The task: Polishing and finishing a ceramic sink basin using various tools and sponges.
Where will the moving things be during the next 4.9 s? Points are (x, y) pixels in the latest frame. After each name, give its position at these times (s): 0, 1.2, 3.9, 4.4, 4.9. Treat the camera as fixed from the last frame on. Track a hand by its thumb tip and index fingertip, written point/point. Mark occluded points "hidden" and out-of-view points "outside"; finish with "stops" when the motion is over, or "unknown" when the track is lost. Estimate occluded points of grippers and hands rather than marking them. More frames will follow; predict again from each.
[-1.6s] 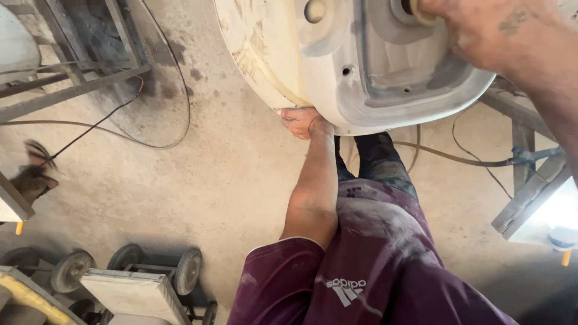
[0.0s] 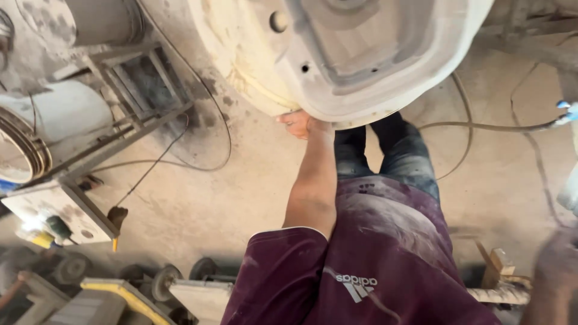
ceramic sink basin: (370, 45) (358, 74) (338, 43) (333, 76) (354, 12)
round cream turntable: (248, 50) (237, 74) (302, 94) (311, 124) (336, 99)
left hand: (282, 107)/(290, 118) (286, 126)/(301, 121) (310, 119)/(320, 121) (360, 121)/(352, 109) (399, 48)/outside

